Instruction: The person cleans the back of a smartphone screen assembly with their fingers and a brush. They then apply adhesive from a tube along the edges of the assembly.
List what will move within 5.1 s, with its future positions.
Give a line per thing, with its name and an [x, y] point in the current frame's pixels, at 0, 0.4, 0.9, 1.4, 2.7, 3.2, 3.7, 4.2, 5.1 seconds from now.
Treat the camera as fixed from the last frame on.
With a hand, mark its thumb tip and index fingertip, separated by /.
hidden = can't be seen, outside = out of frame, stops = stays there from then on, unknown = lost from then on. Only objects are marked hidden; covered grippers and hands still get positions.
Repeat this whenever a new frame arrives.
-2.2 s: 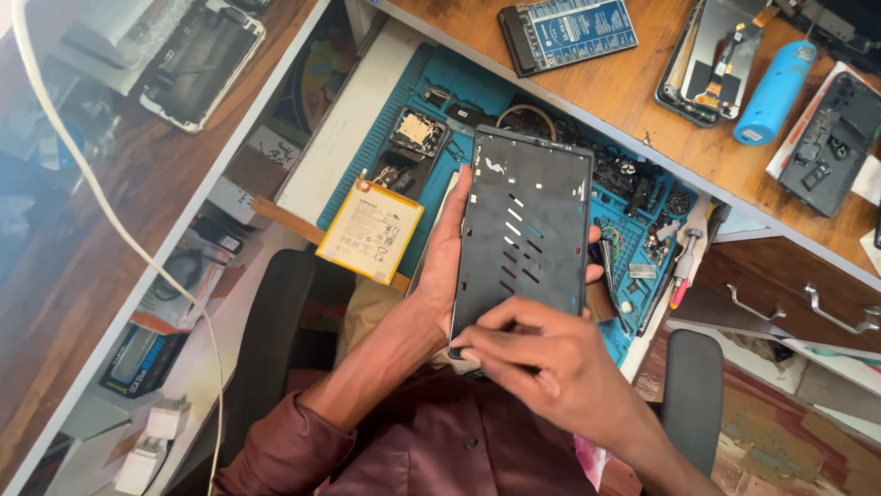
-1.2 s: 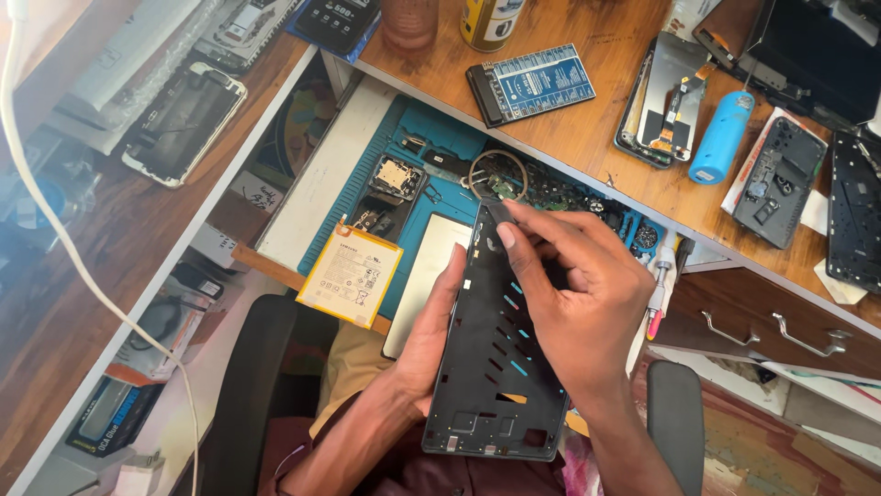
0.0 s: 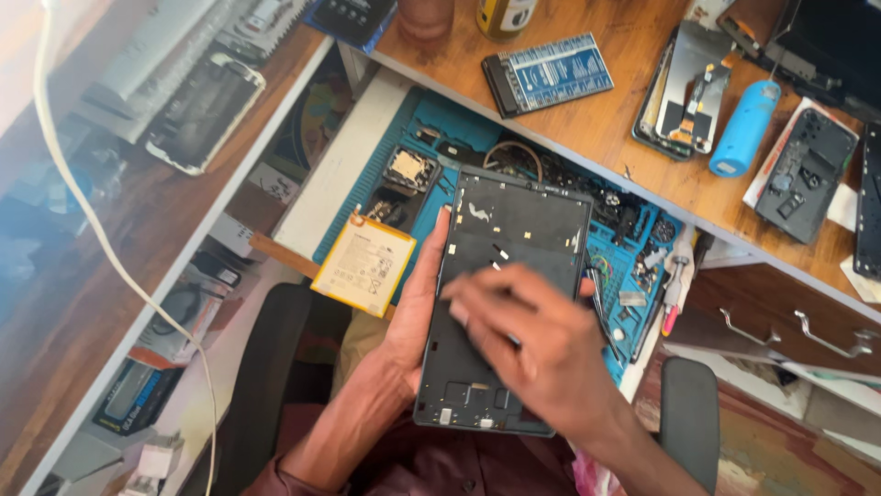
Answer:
black tablet frame: [505, 303] [499, 285] [491, 262] [479, 264] [497, 308] [487, 278] [481, 276] [482, 267] [493, 344]
left hand: [436, 220]/[509, 247] [421, 198]/[494, 212] [434, 178]/[534, 195] [417, 180]/[528, 196] [425, 225]/[484, 268] [416, 219]/[453, 190] [423, 202]/[523, 204] [434, 204]/[527, 199] [458, 224]/[570, 279]
right hand: [459, 313]/[454, 289] [461, 328]/[451, 302] [452, 327]/[445, 302] [443, 371]/[424, 351] [447, 297]/[445, 270] [435, 370]/[421, 342] [436, 346]/[431, 321] [449, 379]/[430, 364] [559, 223]/[554, 214]

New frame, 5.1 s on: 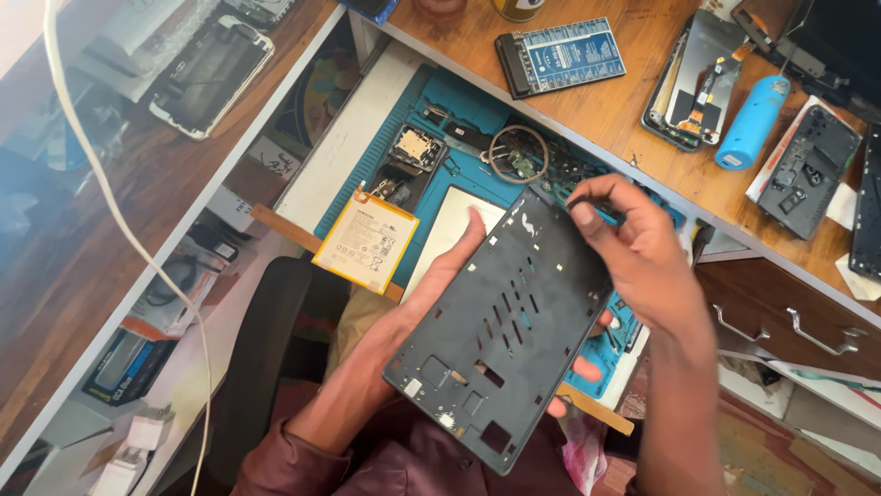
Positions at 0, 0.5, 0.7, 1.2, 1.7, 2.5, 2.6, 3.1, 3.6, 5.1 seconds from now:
black tablet frame: [507, 325] [534, 256] [539, 258] [563, 285] [560, 290] [571, 311] [576, 312] [575, 301] [569, 306] [584, 318]
small dark scraper blade: [581, 201] [651, 199] [666, 204] [501, 219] [480, 223] [505, 230] [507, 231] hidden hidden [528, 222]
left hand: [478, 203]/[589, 264] [546, 348]/[433, 200] [562, 348]/[471, 178] [569, 372]/[430, 188] [556, 384]/[440, 196] [564, 409]/[482, 193] [572, 413]/[492, 195] [563, 400]/[503, 193] [540, 372]/[507, 190] [562, 407]/[490, 186]
right hand: [579, 209]/[574, 200] [649, 209]/[654, 200] [664, 212]/[672, 207] [510, 239]/[524, 209] [493, 241]/[503, 214] [509, 261]/[518, 239] [517, 248]/[526, 227] [499, 301]/[504, 278] [491, 353]/[480, 330] [535, 241]/[548, 218]

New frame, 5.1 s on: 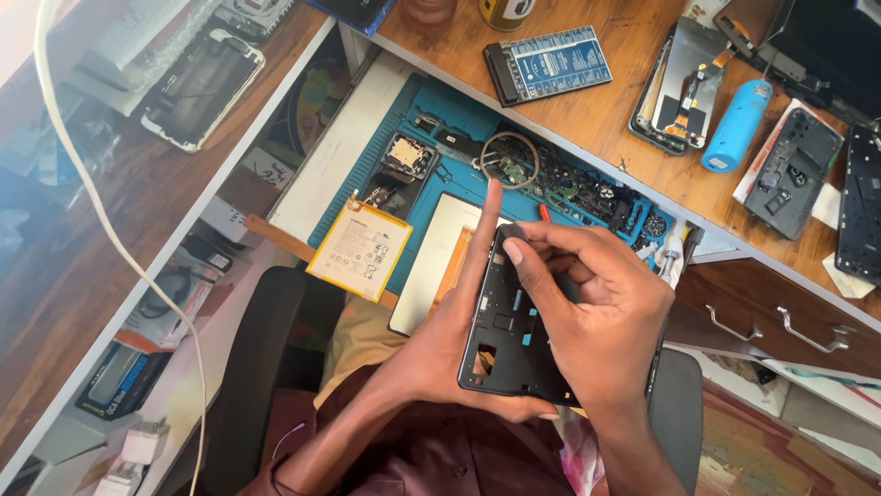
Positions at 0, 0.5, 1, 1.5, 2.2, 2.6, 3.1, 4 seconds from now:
black tablet frame: [569, 325] [558, 322] [544, 314] [533, 314] [537, 328] [540, 325] [550, 329] [530, 311]
small dark scraper blade: [512, 231] [492, 240] hidden hidden [516, 253] [505, 246] [507, 233] [453, 304]
left hand: [550, 415]/[474, 196] [536, 412]/[483, 195] [524, 402]/[484, 208] [510, 373]/[482, 207] [525, 422]/[481, 197] [526, 425]/[484, 193] [535, 423]/[486, 200] [502, 400]/[487, 201]
right hand: [519, 250]/[531, 227] [502, 257]/[508, 233] [481, 299]/[480, 278] [452, 366]/[445, 341] [519, 273]/[528, 230] [518, 262]/[523, 234] [517, 251]/[526, 224] [469, 325]/[466, 294]

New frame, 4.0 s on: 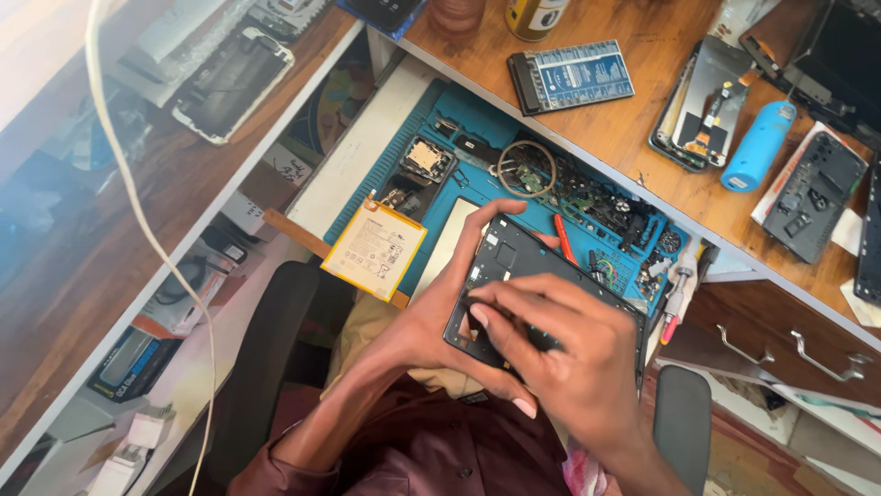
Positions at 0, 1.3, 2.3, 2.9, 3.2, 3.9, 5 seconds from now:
black tablet frame: [548, 311] [521, 331] [499, 299] [503, 321] [499, 346] [491, 341] [496, 297]
small dark scraper blade: [472, 302] hidden hidden hidden [492, 221] hidden hidden
left hand: [517, 397]/[510, 203] [476, 199]/[568, 199] [449, 184]/[528, 185] [449, 196]/[538, 189] [460, 224]/[525, 242] [470, 215]/[545, 218] [441, 177]/[509, 174]
right hand: [487, 323]/[486, 292] [497, 269]/[497, 243] [448, 371]/[447, 354] [515, 263]/[512, 239] [502, 236]/[511, 203] [488, 250]/[491, 227] [455, 413]/[445, 387]

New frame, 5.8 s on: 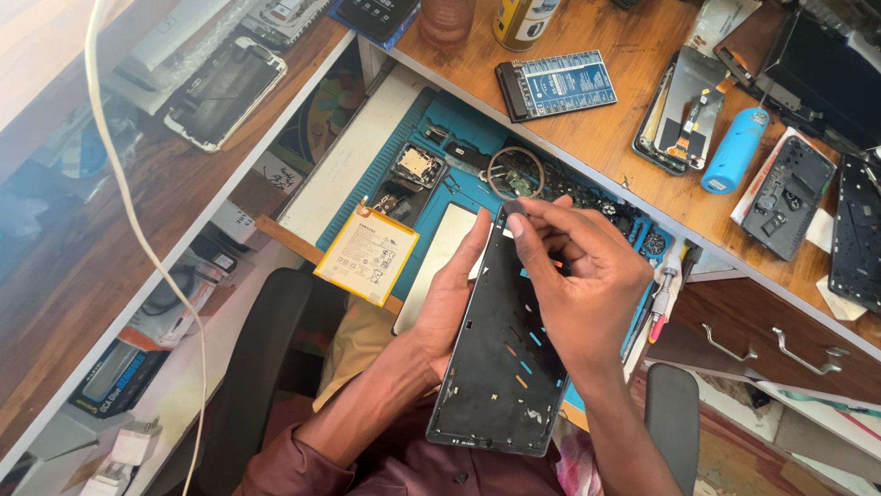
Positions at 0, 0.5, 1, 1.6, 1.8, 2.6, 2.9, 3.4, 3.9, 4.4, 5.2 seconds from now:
black tablet frame: [515, 338] [509, 343] [492, 316] [505, 335] [511, 352] [503, 327] [487, 321] [505, 338] [499, 343] [491, 313] [503, 289]
small dark scraper blade: [511, 208] [502, 225] [511, 235] [522, 247] [508, 235] hidden hidden [498, 236] [487, 228] hidden hidden
left hand: [479, 210]/[563, 237] [484, 223]/[543, 247] [447, 207]/[519, 208] [460, 228]/[535, 222] [475, 235]/[546, 251] [449, 217]/[519, 214] [431, 213]/[500, 203] [460, 219]/[541, 216] [465, 234]/[531, 235] [435, 213]/[499, 208] [446, 185]/[510, 182]
right hand: [520, 224]/[528, 199] [512, 239]/[518, 215] [450, 388]/[440, 370] [530, 268]/[533, 241] [517, 252]/[525, 226] [469, 312]/[466, 290] [451, 429]/[429, 417] [509, 244]/[517, 217] [496, 242]/[505, 218] [447, 400]/[438, 380] [465, 366]/[463, 345]

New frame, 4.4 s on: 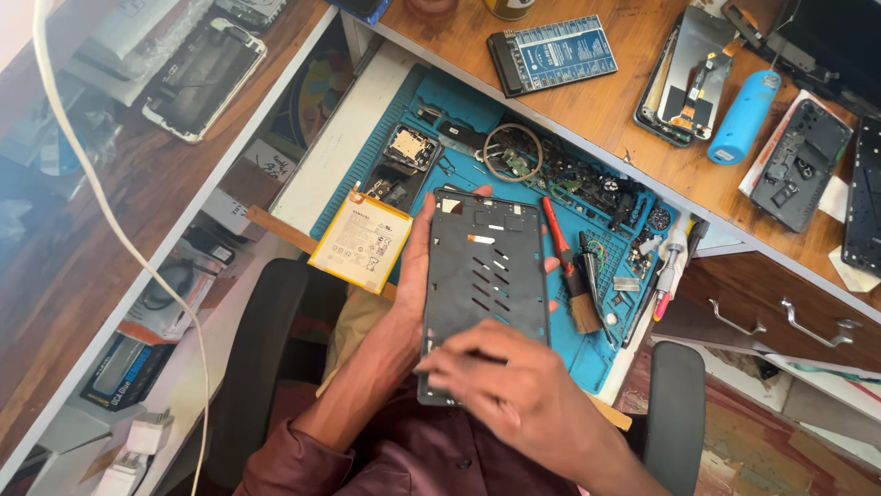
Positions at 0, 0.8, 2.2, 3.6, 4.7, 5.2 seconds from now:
black tablet frame: [486, 296] [496, 271] [489, 266] [475, 258] [494, 217] [495, 218]
small dark scraper blade: hidden hidden hidden hidden [477, 291] [446, 312]
left hand: [425, 195]/[491, 187] [433, 164]/[500, 158] [421, 169]/[483, 151] [386, 166]/[465, 147] [437, 212]/[540, 206] [430, 206]/[538, 207]
right hand: [440, 386]/[430, 366] [457, 352]/[455, 330] [460, 346]/[455, 325] [456, 353]/[456, 335] [485, 309]/[493, 277] [461, 327]/[462, 297]

